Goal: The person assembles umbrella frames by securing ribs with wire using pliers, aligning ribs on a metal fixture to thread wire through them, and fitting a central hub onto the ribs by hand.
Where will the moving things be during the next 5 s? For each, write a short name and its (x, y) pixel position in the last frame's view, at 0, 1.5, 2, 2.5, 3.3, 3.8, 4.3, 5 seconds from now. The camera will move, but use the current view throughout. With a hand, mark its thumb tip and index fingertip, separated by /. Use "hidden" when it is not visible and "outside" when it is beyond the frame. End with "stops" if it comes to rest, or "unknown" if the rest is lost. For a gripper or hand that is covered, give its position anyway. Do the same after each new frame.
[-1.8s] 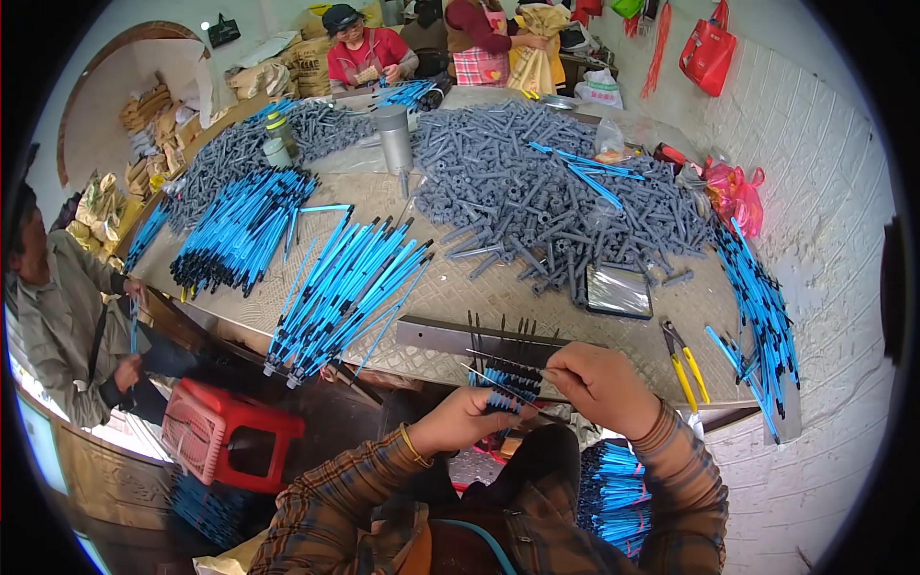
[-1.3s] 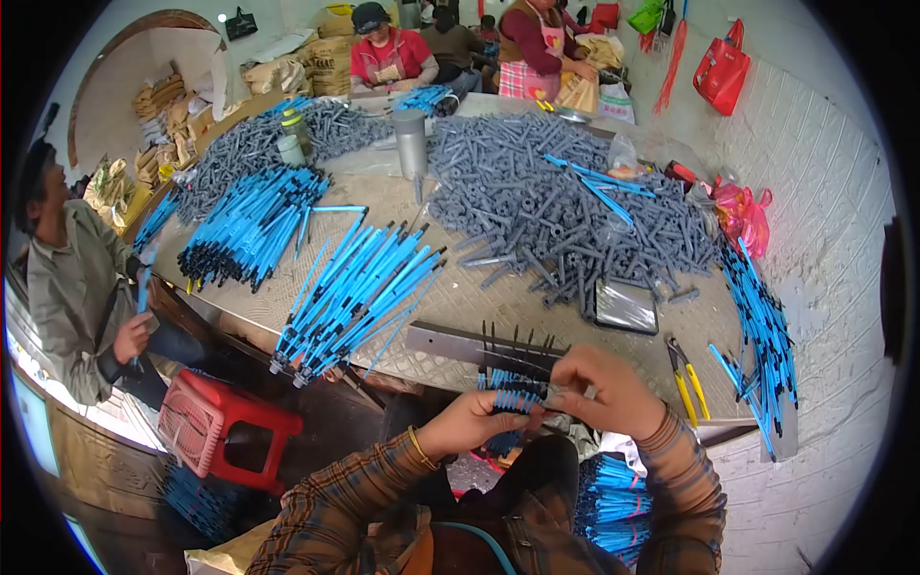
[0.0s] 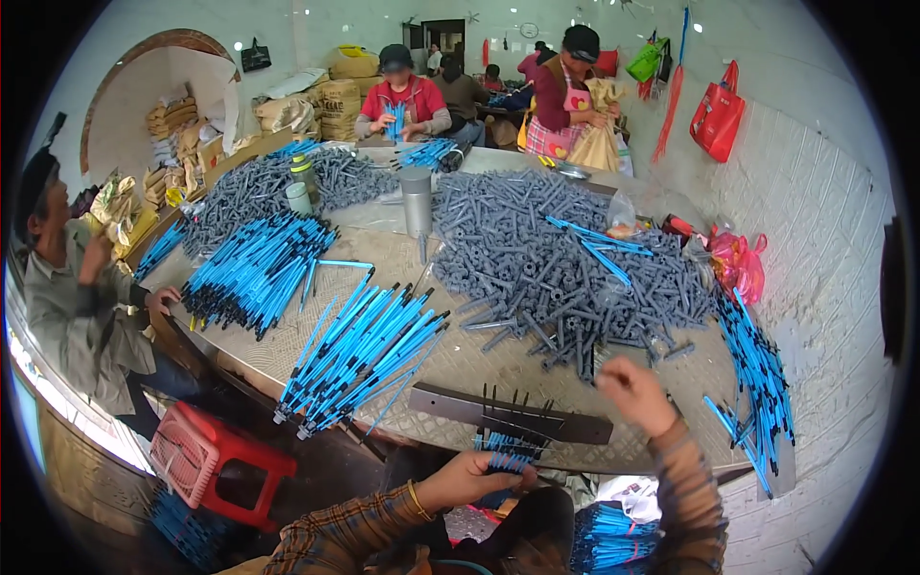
thin metal wire: (517, 414) (523, 407) (505, 422) stops
thin metal wire: hidden (624, 349) (580, 414) (575, 412) (568, 407) (558, 400) (560, 401) (538, 394)
right hand: (603, 388)/(603, 380) (630, 362)/(631, 358) (604, 416)/(600, 407) (606, 426)/(596, 412) (597, 421)/(587, 408) (585, 415)/(575, 400) (589, 418)/(579, 403) (567, 408)/(557, 397)

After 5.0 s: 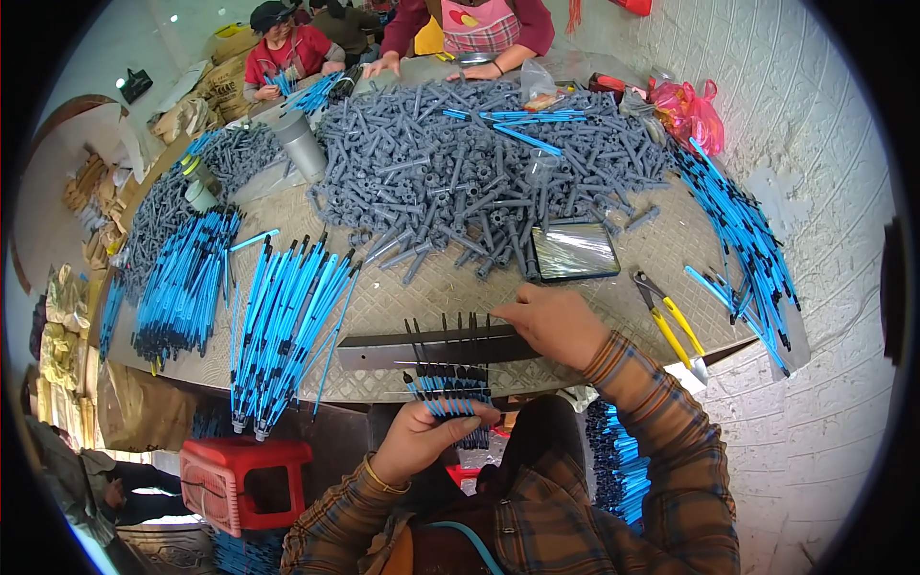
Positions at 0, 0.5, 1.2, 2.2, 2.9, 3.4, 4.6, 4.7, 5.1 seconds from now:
bundle of blue and black umbrella ribs: (453, 401) (451, 402) (445, 405) (422, 401) (423, 404) (423, 403) (430, 397) stops
thin metal wire: (441, 364) (439, 366) (438, 374) (415, 365) (418, 367) (420, 365) (428, 358) stops
thin metal wire: (482, 316) (477, 315) (463, 318) (429, 324) (424, 322) (462, 320) (468, 323) stops
left hand: (474, 424)/(491, 413) (472, 425)/(489, 414) (462, 429)/(480, 418) (433, 429)/(457, 420) (436, 430)/(458, 420) (435, 428)/(457, 417) (440, 426)/(460, 415) stops
right hand: (520, 324)/(505, 314) (510, 321)/(496, 310) (488, 322)/(479, 317) (456, 324)/(443, 318) (436, 326)/(434, 318) (475, 317)/(474, 309) (484, 326)/(478, 318) (488, 328)/(478, 321) (501, 332)/(483, 325)

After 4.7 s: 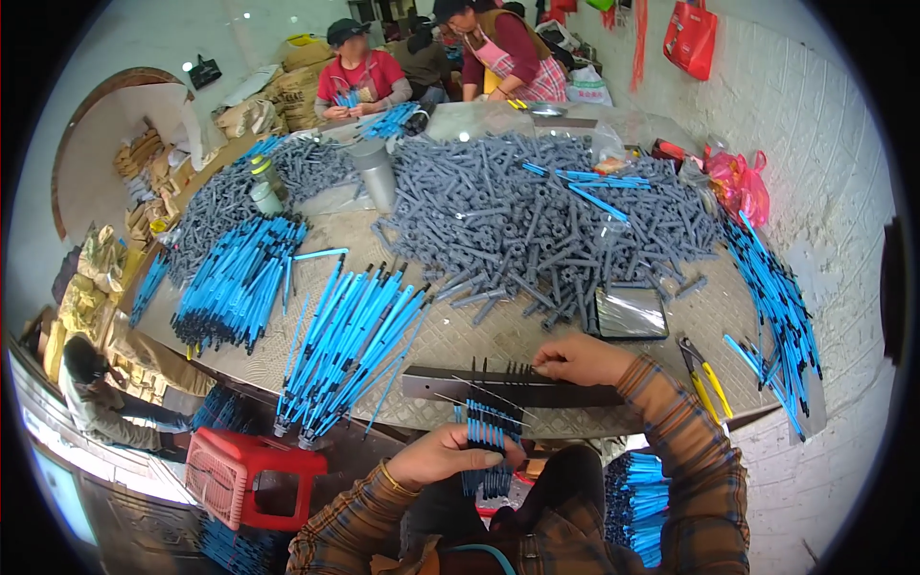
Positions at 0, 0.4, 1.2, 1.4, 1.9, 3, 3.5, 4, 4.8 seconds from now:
thin metal wire: (526, 367) (527, 366) hidden hidden hidden (613, 325) (613, 308) hidden hidden
right hand: (544, 374)/(535, 366) (556, 378)/(539, 371) (558, 373)/(543, 366) (565, 377)/(546, 372) (588, 378)/(556, 359) (636, 347)/(626, 339) (629, 311)/(631, 305) (603, 383)/(591, 370) (588, 383)/(577, 368)

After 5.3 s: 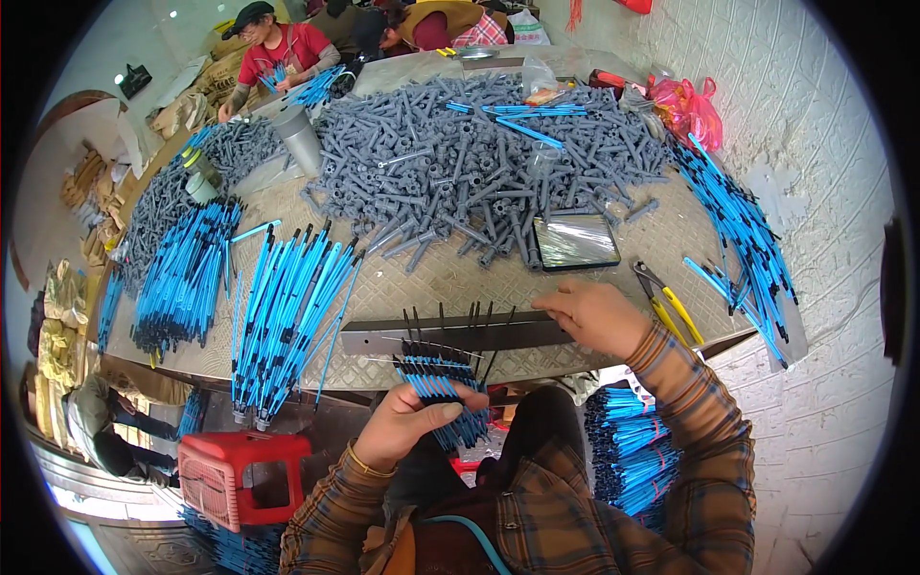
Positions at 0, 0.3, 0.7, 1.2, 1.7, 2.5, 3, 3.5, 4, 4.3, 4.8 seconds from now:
thin metal wire: (434, 345) (434, 345) (434, 345) (436, 347) (436, 347) (436, 349) (440, 345) (444, 344) (453, 340) stops
right hand: (559, 318)/(544, 304) (558, 321)/(542, 307) (544, 316)/(528, 302) (521, 310)/(504, 298) (507, 309)/(491, 299) (527, 312)/(511, 302) (530, 311)/(514, 301) (534, 311)/(517, 301) (532, 314)/(508, 295) stops

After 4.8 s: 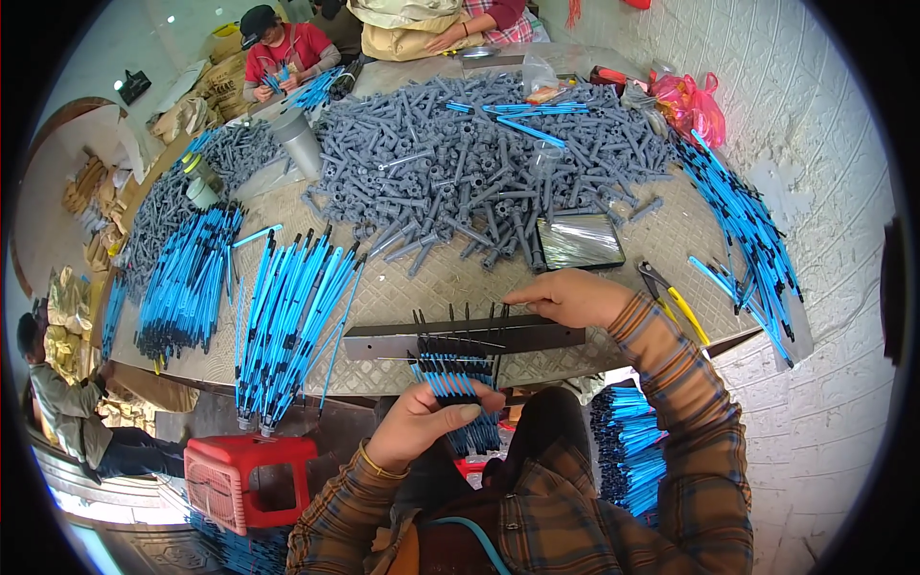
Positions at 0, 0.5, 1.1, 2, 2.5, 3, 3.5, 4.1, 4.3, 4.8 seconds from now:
bundle of blue and black umbrella ribs: (456, 384) (449, 389) (439, 391) (435, 393) (436, 394) (435, 395) (446, 398) (447, 397) (457, 426) (491, 485)
thin metal wire: (459, 339) (447, 348) (437, 350) (430, 353) (433, 355) (430, 355) (440, 371) (439, 373) (451, 422) (472, 472)
left hand: (475, 409)/(489, 393) (467, 415)/(483, 398) (454, 419)/(472, 401) (449, 424)/(469, 406) (449, 426)/(470, 407) (444, 428)/(467, 408) (451, 434)/(471, 419) (450, 436)/(468, 429) (459, 474)/(476, 467) (477, 549)/(483, 534)
right hand: (533, 311)/(509, 300) (504, 308)/(483, 303) (479, 312)/(463, 306) (451, 314)/(453, 307) (441, 314)/(440, 310) (423, 319)/(422, 312) (461, 334)/(462, 317) (489, 349)/(462, 340) (504, 369)/(487, 361) (508, 477)/(482, 463)

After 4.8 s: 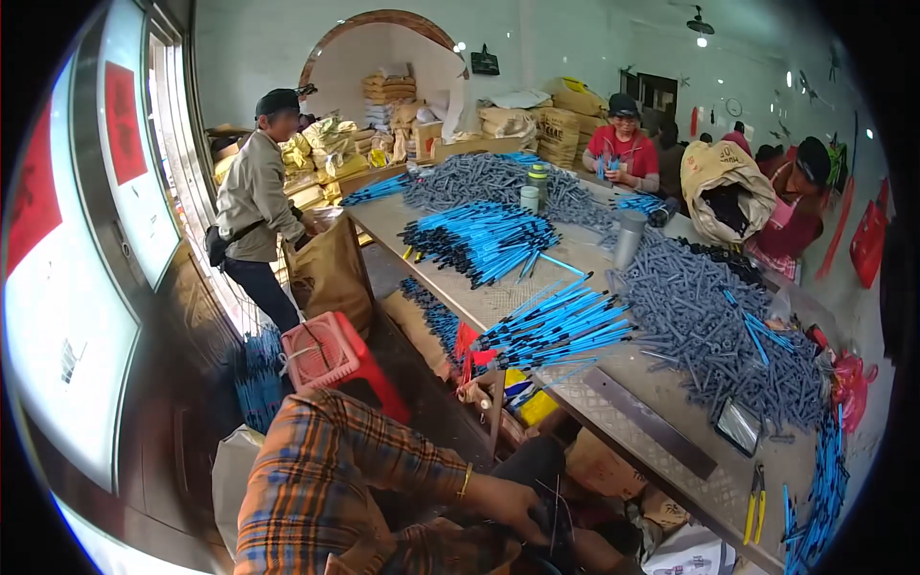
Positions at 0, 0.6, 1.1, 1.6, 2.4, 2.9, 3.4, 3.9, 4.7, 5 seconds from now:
bundle of blue and black umbrella ribs: (558, 529) (546, 520) (568, 515) (586, 497) (581, 486) (583, 485) (579, 485) (586, 483) (582, 490) (585, 491)
thin metal wire: (558, 510) (571, 512) (583, 512) (602, 491) (589, 476) (612, 458) (611, 462) (612, 457) (613, 458) hidden
left hand: (539, 543)/(542, 543) (545, 528)/(562, 525) (578, 523)/(591, 517) (595, 501)/(604, 495) (589, 493)/(603, 475) (582, 447)/(589, 436) (589, 449)/(588, 448) (586, 448)/(589, 446) (602, 442)/(601, 444) (646, 326)/(641, 330)
right hand: (550, 546)/(546, 522) (524, 552)/(530, 528) (530, 544)/(538, 520) (550, 513)/(561, 496) (557, 496)/(557, 492) (564, 489)/(562, 487) (559, 488)/(555, 491) (569, 485)/(564, 486) (569, 489)/(565, 487) (573, 491)/(569, 489)

